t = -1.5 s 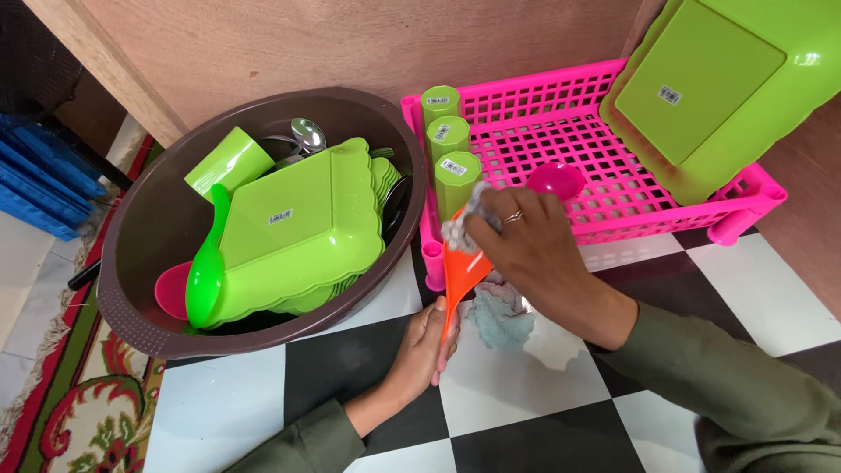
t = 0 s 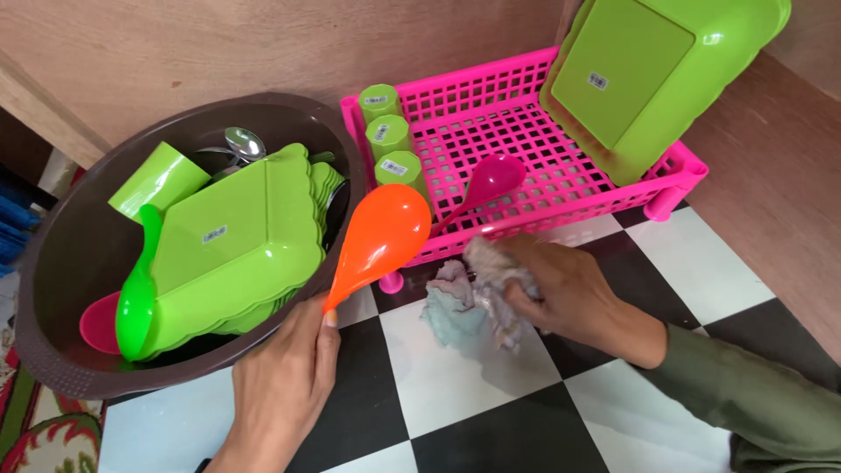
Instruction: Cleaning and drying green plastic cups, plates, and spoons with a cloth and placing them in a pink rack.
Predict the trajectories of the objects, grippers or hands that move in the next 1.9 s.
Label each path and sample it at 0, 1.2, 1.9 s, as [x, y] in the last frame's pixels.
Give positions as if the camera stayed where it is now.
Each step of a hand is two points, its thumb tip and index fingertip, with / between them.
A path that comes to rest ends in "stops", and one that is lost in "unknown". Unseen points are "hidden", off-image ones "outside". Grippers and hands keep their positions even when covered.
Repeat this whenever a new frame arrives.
orange plastic rice spoon: [378, 240] [493, 177] [506, 201]
white checked cloth: [498, 282] [496, 302] [496, 302]
left hand: [331, 318]/[327, 310] [461, 189]/[454, 188] [468, 189]/[456, 202]
right hand: [512, 278]/[505, 234] [511, 158]/[503, 144] [501, 176]/[486, 167]

